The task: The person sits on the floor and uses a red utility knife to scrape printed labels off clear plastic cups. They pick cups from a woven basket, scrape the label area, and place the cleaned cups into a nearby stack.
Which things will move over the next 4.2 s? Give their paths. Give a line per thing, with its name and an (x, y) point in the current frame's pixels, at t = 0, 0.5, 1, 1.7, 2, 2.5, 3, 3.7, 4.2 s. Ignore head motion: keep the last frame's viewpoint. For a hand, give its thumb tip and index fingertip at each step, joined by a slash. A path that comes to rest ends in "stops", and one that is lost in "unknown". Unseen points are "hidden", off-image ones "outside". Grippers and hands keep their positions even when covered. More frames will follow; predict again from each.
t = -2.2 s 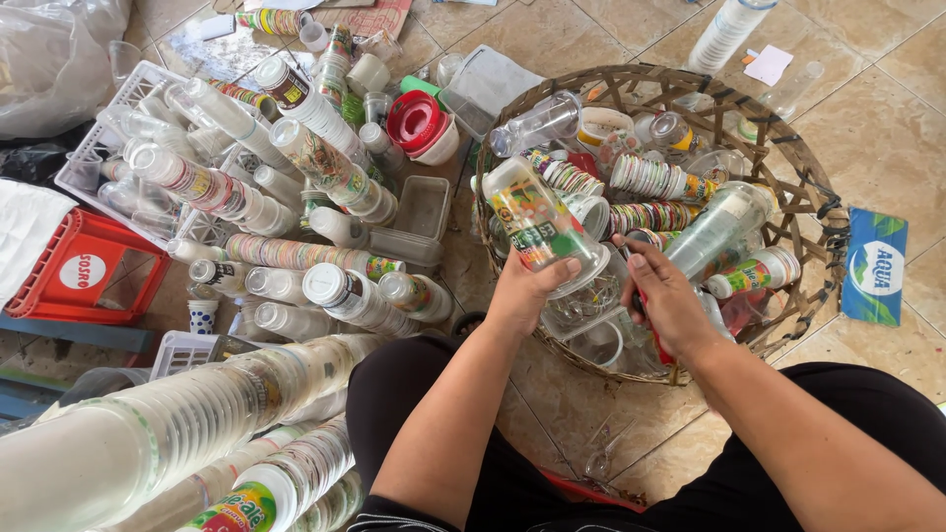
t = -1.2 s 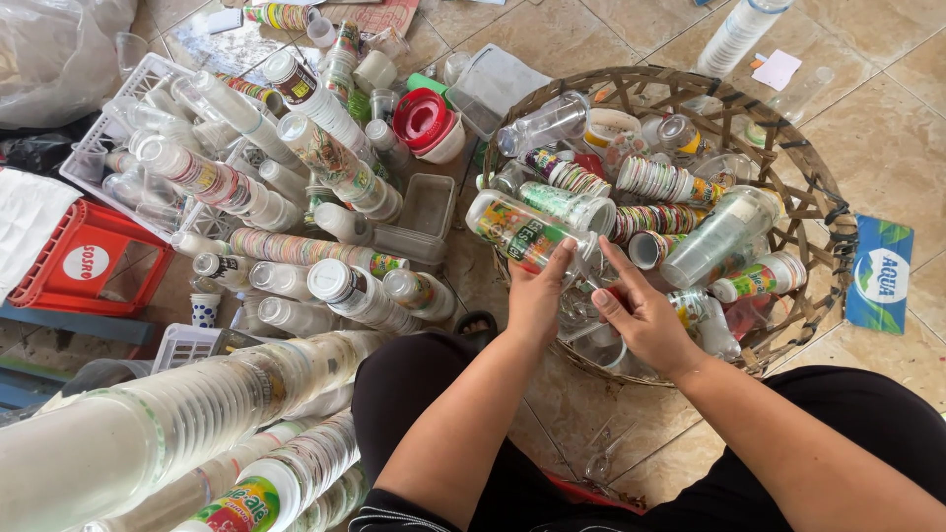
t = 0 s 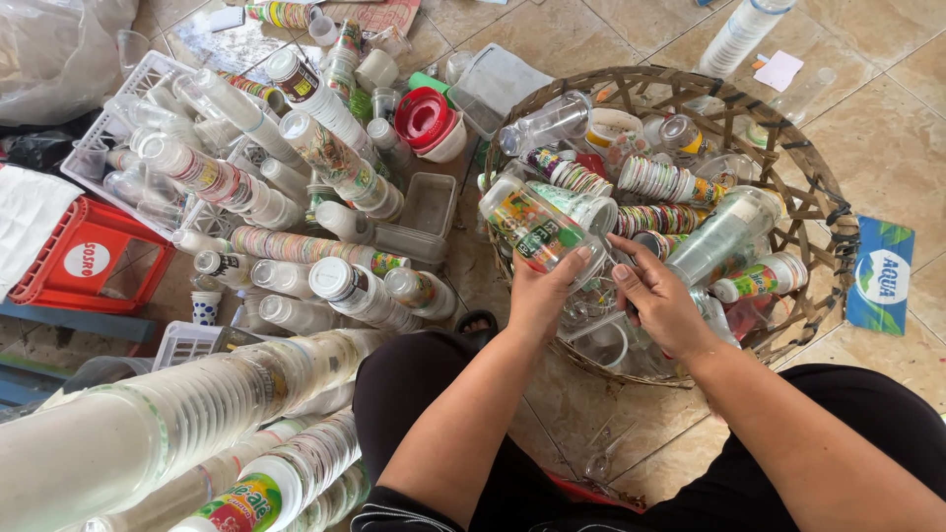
red utility knife: (633, 293) (641, 296) (648, 304) (631, 292) (627, 287) (636, 296) (643, 303) (652, 307) (631, 286)
left hand: (593, 252)/(550, 242) (591, 262)/(550, 245) (592, 265)/(553, 241) (591, 270)/(547, 224) (591, 268)/(542, 227) (590, 277)/(544, 229) (590, 277)/(546, 224) (588, 279)/(548, 225) (584, 268)/(542, 222)

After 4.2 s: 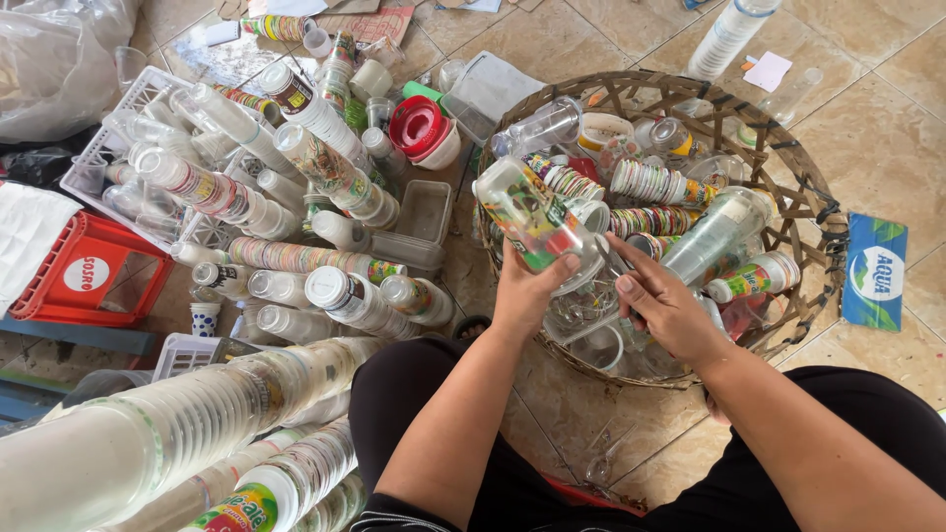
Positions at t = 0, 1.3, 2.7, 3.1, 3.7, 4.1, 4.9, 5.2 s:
clear plastic cup with colorful Es Teh label: (537, 223) (549, 231) (527, 224) (527, 227) (537, 229) (538, 225) (561, 235) (563, 240)
left hand: (580, 269)/(537, 225) (591, 285)/(543, 226) (578, 259)/(521, 231) (584, 253)/(522, 239) (586, 253)/(535, 242) (587, 240)/(529, 235) (577, 245)/(553, 248) (575, 243)/(554, 249)
right hand: (624, 275)/(611, 238) (627, 268)/(607, 243) (610, 281)/(600, 247) (606, 279)/(599, 245) (609, 270)/(598, 243) (610, 276)/(598, 249) (620, 299)/(597, 265) (619, 300)/(597, 266)

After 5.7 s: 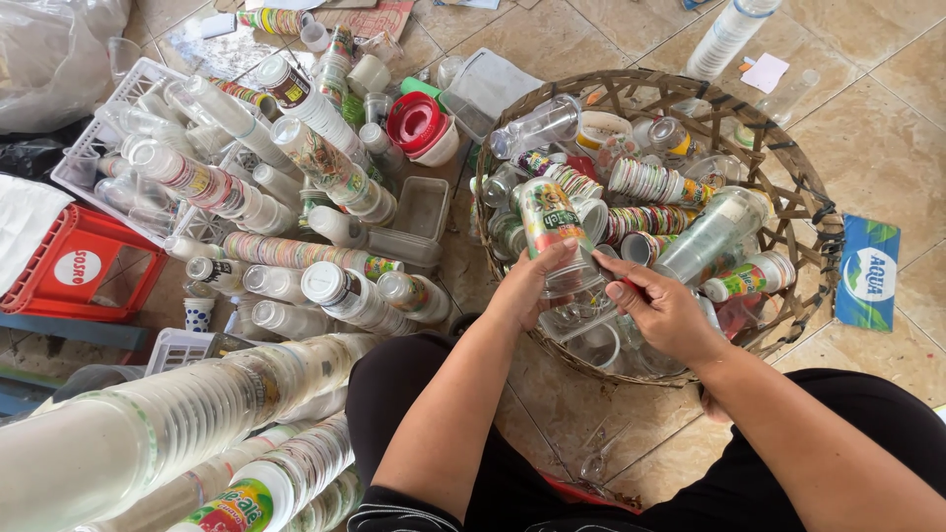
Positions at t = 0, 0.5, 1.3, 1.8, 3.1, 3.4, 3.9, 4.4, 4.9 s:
red utility knife: (630, 291) (648, 311) (631, 288) (630, 284) (617, 287) (617, 294) (615, 295) (623, 300) (634, 310)
clear plastic cup with colorful Es Teh label: (556, 236) (547, 222) (542, 228) (536, 223) (528, 228) (521, 224) (523, 226) (533, 229) (535, 228)
left hand: (572, 239)/(548, 246) (563, 235)/(547, 230) (566, 240)/(546, 238) (573, 243)/(539, 232) (579, 264)/(515, 233) (568, 256)/(514, 227) (574, 258)/(520, 229) (579, 265)/(525, 231) (577, 268)/(532, 229)
right hand: (609, 287)/(597, 258) (629, 277)/(613, 240) (604, 285)/(593, 255) (605, 275)/(597, 243) (608, 272)/(600, 235) (609, 274)/(603, 235) (611, 274)/(600, 237) (616, 263)/(599, 235) (622, 268)/(603, 238)

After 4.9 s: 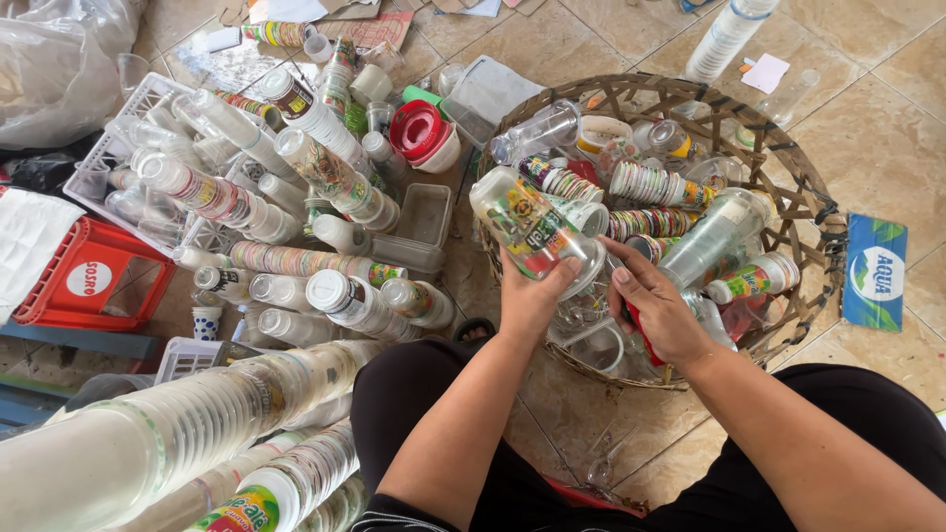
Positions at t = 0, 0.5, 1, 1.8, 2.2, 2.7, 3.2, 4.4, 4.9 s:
red utility knife: (634, 310) (638, 311) (642, 310) (642, 313) (638, 313) (625, 302) (621, 290) (663, 268) (689, 226)
clear plastic cup with colorful Es Teh label: (534, 231) (539, 232) (547, 235) (547, 233) (534, 228) (500, 219) (508, 227) (520, 227) (467, 320)
left hand: (576, 269)/(531, 231) (578, 274)/(536, 231) (587, 287)/(547, 225) (581, 278)/(550, 236) (555, 260)/(549, 225) (510, 223)/(527, 223) (491, 220)/(528, 218) (535, 235)/(539, 219) (503, 389)/(479, 289)
right hand: (621, 269)/(602, 239) (624, 271)/(603, 239) (631, 269)/(606, 250) (629, 268)/(607, 250) (627, 266)/(608, 256) (600, 300)/(598, 251) (604, 285)/(602, 262) (625, 254)/(628, 243) (626, 169)/(635, 182)

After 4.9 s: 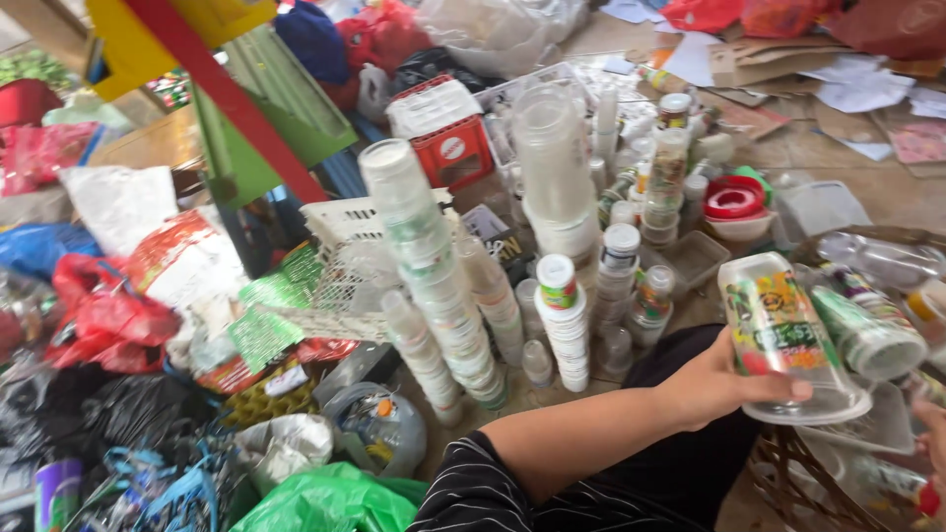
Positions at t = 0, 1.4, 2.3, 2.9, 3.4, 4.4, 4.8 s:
red utility knife: (931, 488) (915, 431) (914, 450) (911, 449) outside outside outside
clear plastic cup with colorful Es Teh label: (786, 337) (604, 378) (633, 287) (633, 304) (617, 312) (641, 302) (641, 302)
stack of clear cups with green print: (865, 334) (865, 334) (865, 334) (865, 334) (865, 334) (835, 337) (836, 334)
left hand: (793, 395)/(799, 329) (588, 380)/(616, 386) (653, 306)/(616, 280) (643, 318)/(609, 291) (624, 334)/(620, 298) (844, 334)/(851, 301) (864, 339)/(855, 349)
right hand: (895, 386)/(894, 405) (887, 392)/(893, 409) (898, 408)/(894, 417) (884, 406)/(884, 414) outside outside outside

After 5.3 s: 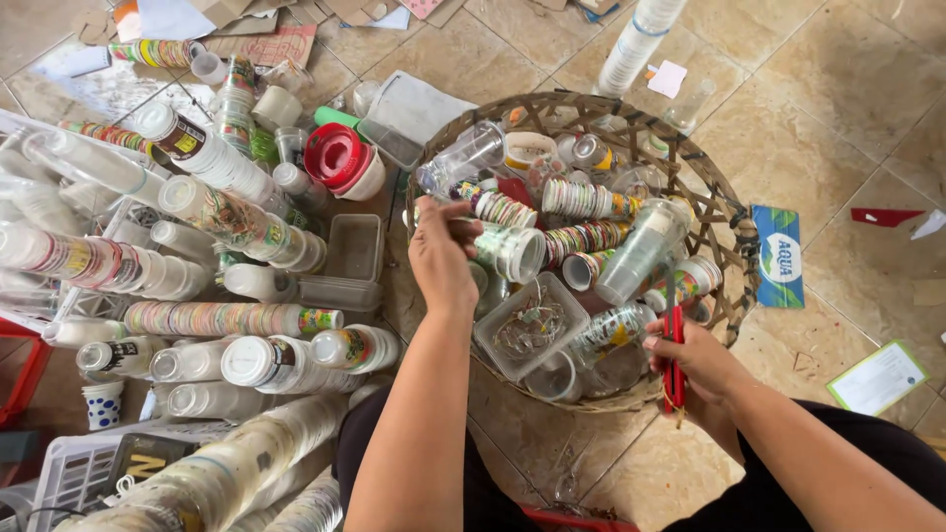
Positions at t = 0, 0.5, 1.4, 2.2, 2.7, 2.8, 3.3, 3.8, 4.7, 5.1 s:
red utility knife: (674, 337) (610, 261) (576, 238) (649, 281) (642, 281) (642, 282) (673, 265) (704, 241) (642, 246) (632, 239)
stack of clear cups with green print: (500, 247) (483, 241) (489, 239) (546, 286) (552, 284) (558, 283) (627, 267) (611, 215) (550, 214) (542, 201)
left hand: (418, 199)/(465, 207) (367, 197)/(397, 181) (404, 191)/(421, 175) (618, 316)/(598, 243) (610, 323)/(598, 251) (611, 323)/(601, 253) (638, 312)/(610, 217) (578, 227)/(529, 240) (590, 231)/(542, 245) (589, 216)/(534, 224)
right hand: (645, 343)/(648, 329) (584, 259)/(588, 255) (549, 232)/(562, 231) (609, 295)/(622, 282) (607, 298)/(614, 290) (613, 298)/(615, 293) (637, 282)/(643, 275) (666, 232)/(675, 230) (603, 244)/(609, 246) (597, 237)/(602, 240)

